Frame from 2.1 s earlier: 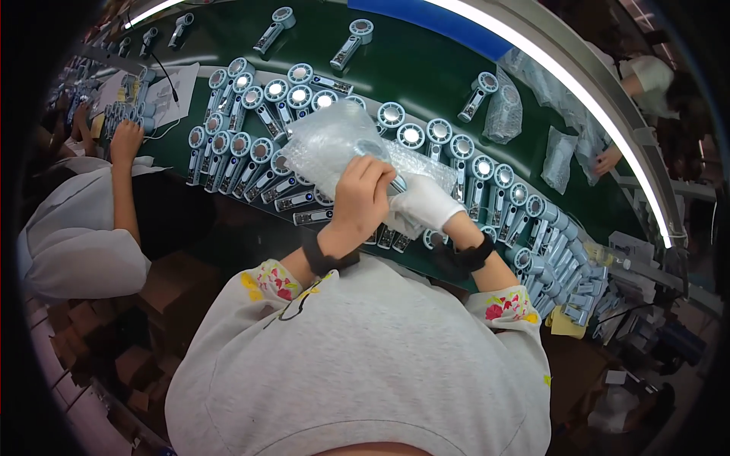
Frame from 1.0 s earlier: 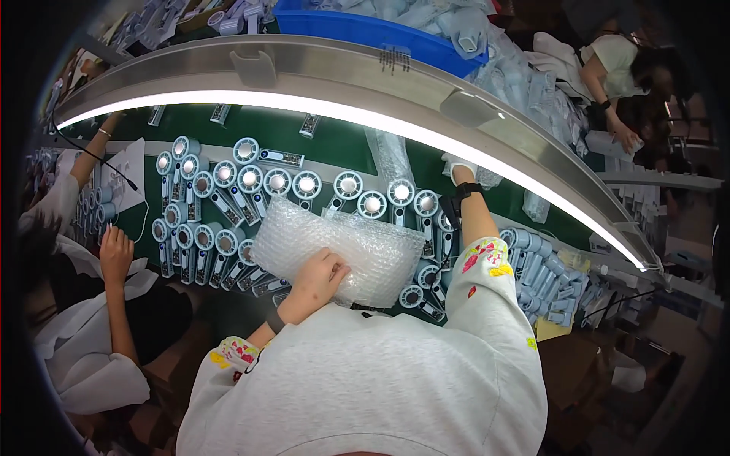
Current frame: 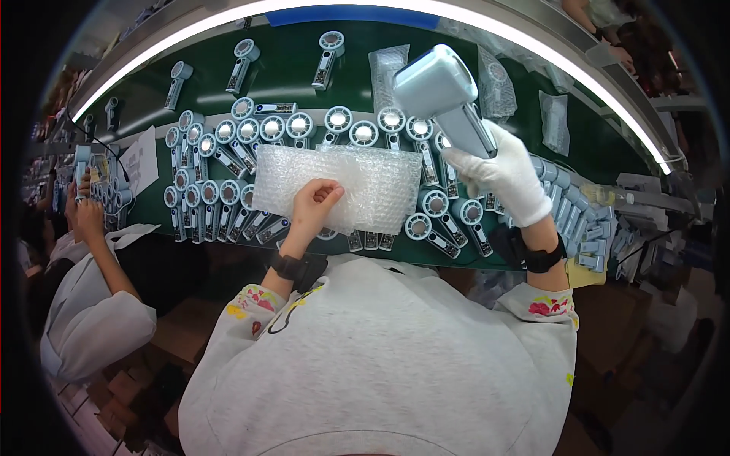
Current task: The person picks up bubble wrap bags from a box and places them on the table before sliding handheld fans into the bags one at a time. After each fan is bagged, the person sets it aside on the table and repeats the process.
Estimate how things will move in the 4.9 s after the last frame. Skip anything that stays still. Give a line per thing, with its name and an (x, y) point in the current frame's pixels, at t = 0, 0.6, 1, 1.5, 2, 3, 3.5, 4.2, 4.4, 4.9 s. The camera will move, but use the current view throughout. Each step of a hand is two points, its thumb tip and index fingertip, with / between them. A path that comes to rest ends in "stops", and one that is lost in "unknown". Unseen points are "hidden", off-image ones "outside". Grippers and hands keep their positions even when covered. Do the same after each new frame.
light blue handheld fan: (447, 103) (347, 182) (325, 151) (321, 72) (391, 55) stops
light blue handheld fan: (327, 59) (327, 59) (327, 59) (327, 59) (345, 80) (398, 151) (339, 172) (241, 162) (326, 103) hidden
bubble wrap bag: (336, 188) (317, 174) (291, 135) (320, 69) (391, 55) stops
bubble wrap bag: hidden hidden hidden (334, 183) (334, 183) (334, 180) (328, 175) (273, 161) (338, 101) hidden
left hand: (340, 190)/(338, 188) (328, 171)/(328, 175) (322, 172)/(317, 170) (332, 199)/(319, 182) (343, 209)/(334, 197) (342, 184)/(337, 185) (313, 162)/(319, 166) (372, 156)/(365, 153) (356, 173)/(347, 165) (349, 203)/(330, 191)
right hand: (458, 160)/(463, 136) (363, 208)/(368, 201) (362, 152)/(338, 184) (321, 90)/(335, 76) (372, 71)/(391, 68) (442, 162)/(441, 141) (370, 206)/(374, 191) (376, 141)/(353, 160) (375, 111)/(366, 113) (342, 70)/(341, 74)

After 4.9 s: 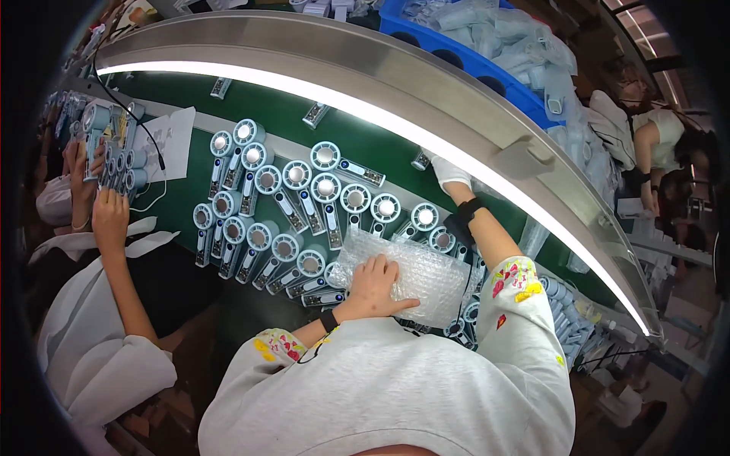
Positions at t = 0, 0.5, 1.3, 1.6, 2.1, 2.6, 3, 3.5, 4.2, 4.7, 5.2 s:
light blue handheld fan: (423, 158) (503, 203) (476, 298) (470, 273) (513, 304) (493, 302) (421, 281) (473, 294) (508, 226) (522, 192) (522, 192)
light blue handheld fan: (316, 114) (316, 114) (316, 114) (316, 114) (316, 114) (316, 114) (316, 114) (316, 114) (411, 155) (499, 224) (531, 348)
bubble wrap bag: (405, 277) (405, 277) (399, 272) (412, 288) (404, 266) (406, 275) (395, 279) (465, 281) (505, 221) (522, 192) (522, 192)
left hand: (408, 296)/(393, 279) (420, 290)/(411, 276) (418, 264)/(408, 259) (398, 262)/(400, 262) (348, 228)/(342, 224) (421, 288)/(420, 278) (395, 262)/(395, 260) (472, 305)/(475, 304) (422, 172)/(410, 149) (445, 257)/(444, 230) (452, 275)/(438, 263)
right hand: (436, 151)/(429, 151) (491, 207)/(481, 201) (461, 316)/(465, 300) (453, 292)/(457, 276) (495, 308)/(493, 302) (480, 318)/(481, 312) (426, 303)/(432, 291) (505, 293)/(473, 316) (491, 181)/(497, 173) (466, 239)/(460, 217) (513, 319)/(495, 304)

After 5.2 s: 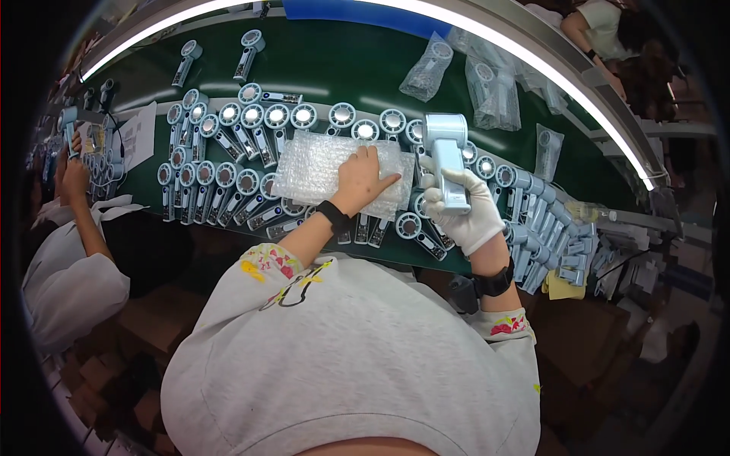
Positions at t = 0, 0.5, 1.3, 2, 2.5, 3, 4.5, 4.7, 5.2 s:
light blue handheld fan: (448, 157) (412, 196) (430, 181) (393, 59) (412, 63) stops
light blue handheld fan: (461, 167) (461, 167) (461, 167) (463, 166) (464, 166) (504, 173) (387, 152) (356, 141) (442, 75)
light blue handheld fan: (248, 55) (248, 55) (248, 55) (248, 55) (248, 55) (248, 55) (248, 55) (248, 55) (345, 66)
bubble wrap bag: (340, 173) (338, 174) (421, 164) (391, 57) (412, 63) stops
bubble wrap bag: hidden hidden hidden (346, 179) (342, 182) (340, 181) (369, 134) (352, 137) (442, 75)
left hand: (391, 171)/(374, 163) (369, 177)/(371, 174) (375, 157)/(379, 151) (381, 187)/(378, 169) (373, 188)/(364, 186) (367, 181)/(362, 183) (376, 138)/(379, 135) (418, 159)/(425, 150) (340, 201)/(337, 191)
right hand: (449, 172)/(424, 165) (407, 225)/(408, 209) (437, 178)/(402, 204) (391, 79)/(405, 66) (454, 182)/(464, 183) (495, 190)/(482, 183) (417, 154)/(394, 169) (403, 131)/(388, 135) (347, 77)/(364, 66)

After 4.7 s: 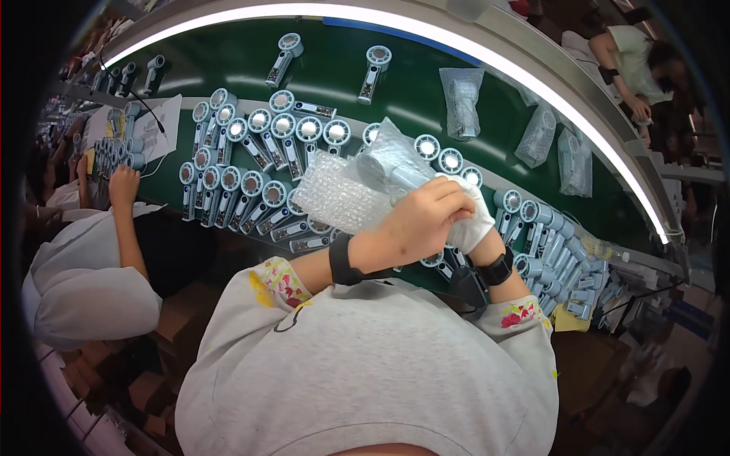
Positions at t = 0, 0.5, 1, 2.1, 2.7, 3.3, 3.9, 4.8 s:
light blue handheld fan: (394, 171) (526, 137) stops
light blue handheld fan: (373, 73) (385, 82) (455, 107) (384, 202) (398, 165) (506, 132) stops
light blue handheld fan: (284, 58) (284, 58) (284, 58) (284, 58) (284, 58) (342, 63) (418, 102) (383, 200)
bubble wrap bag: (390, 165) (526, 137) stops
bubble wrap bag: hidden (363, 201) (363, 201) (359, 189) (390, 157) (506, 132) stops
left hand: (456, 202)/(463, 194) (369, 224)/(367, 214) (393, 226)/(381, 210) (392, 203)/(390, 202) (437, 219)/(436, 210) (358, 214)/(359, 202) (386, 206)/(381, 193) (361, 190)/(365, 193)
right hand: (440, 164)/(424, 164) (384, 92)/(401, 82) (454, 147)/(443, 140) (412, 228)/(416, 222) (426, 165)/(409, 176) (346, 85)/(365, 71) (437, 155)/(423, 143) (394, 235)/(396, 222)

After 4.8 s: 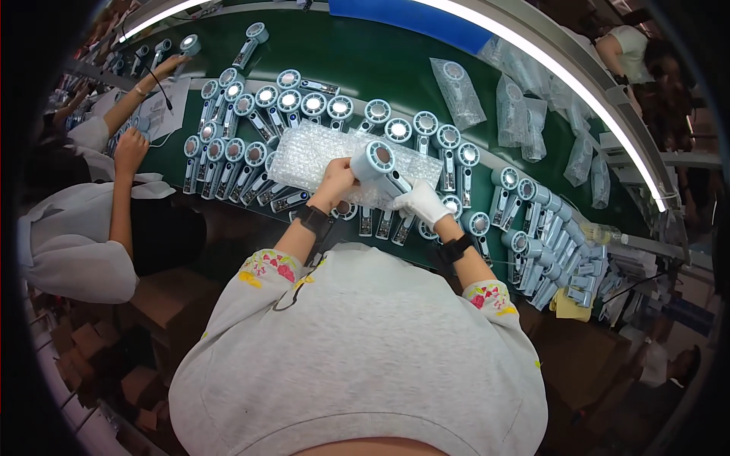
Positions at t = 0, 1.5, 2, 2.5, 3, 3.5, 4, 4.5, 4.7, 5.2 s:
light blue handheld fan: (382, 169) (397, 100) (403, 90) (443, 68) stops
light blue handheld fan: (504, 193) (504, 193) (505, 192) (506, 191) (507, 190) (512, 185) (408, 180) (460, 150) (430, 133) (432, 70)
bubble wrap bag: (348, 165) (380, 98) (400, 88) (443, 68) stops
bubble wrap bag: hidden hidden (378, 175) (378, 175) (378, 175) (374, 168) (363, 170) (438, 135) (415, 134) (432, 70)
left hand: (361, 165)/(364, 168) (380, 97)/(381, 96) (347, 161)/(340, 134) (334, 165)/(309, 142) (419, 195)/(418, 180) (402, 178)/(395, 177) (391, 160)/(390, 161) (411, 146)/(413, 142) (464, 181)/(469, 175) (373, 191)/(369, 184)
right hand: (392, 206)/(395, 194) (443, 111)/(401, 126) (400, 84)/(404, 82) (486, 137)/(489, 134) (493, 197)/(499, 201) (492, 202)/(486, 196) (407, 203)/(420, 197) (470, 169)/(434, 186) (452, 180)/(423, 178) (420, 79)/(436, 75)

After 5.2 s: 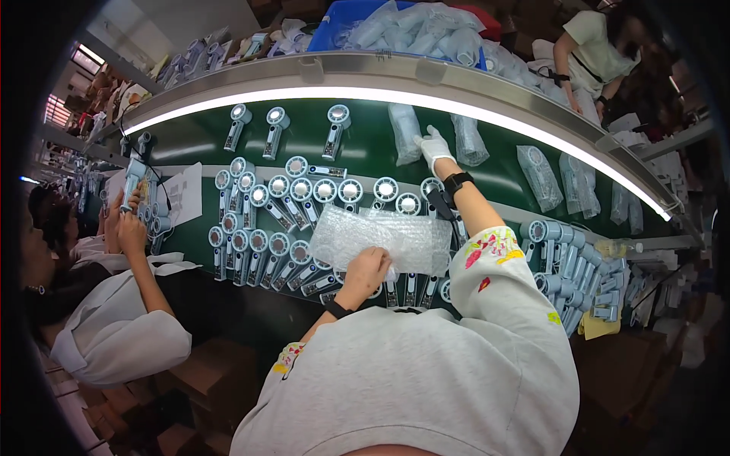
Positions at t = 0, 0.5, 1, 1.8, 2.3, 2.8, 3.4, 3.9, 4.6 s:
light blue handheld fan: hidden (496, 278) (530, 261) (399, 230) (451, 230) (451, 122) (460, 136) stops
light blue handheld fan: (470, 272) (470, 272) (470, 272) (470, 272) (470, 272) (470, 272) (470, 272) (471, 269) (416, 240)
bubble wrap bag: (380, 241) (386, 231) (380, 231) (372, 225) (447, 228) (452, 121) (460, 136) stops
left hand: (390, 261)/(385, 254) (413, 242)/(398, 237) (401, 241)/(392, 238) (410, 230)/(409, 231) (501, 269)/(501, 259) (382, 339)/(377, 339) (389, 276)/(388, 269) (415, 237)/(407, 237) (384, 230)/(386, 235)
right hand: (413, 138)/(427, 128) (490, 290)/(504, 278) (524, 262)/(511, 262) (414, 253)/(421, 249) (459, 256)/(455, 242) (434, 119)/(447, 108) (489, 207)/(492, 202) (477, 290)/(482, 279) (421, 271)/(430, 262)

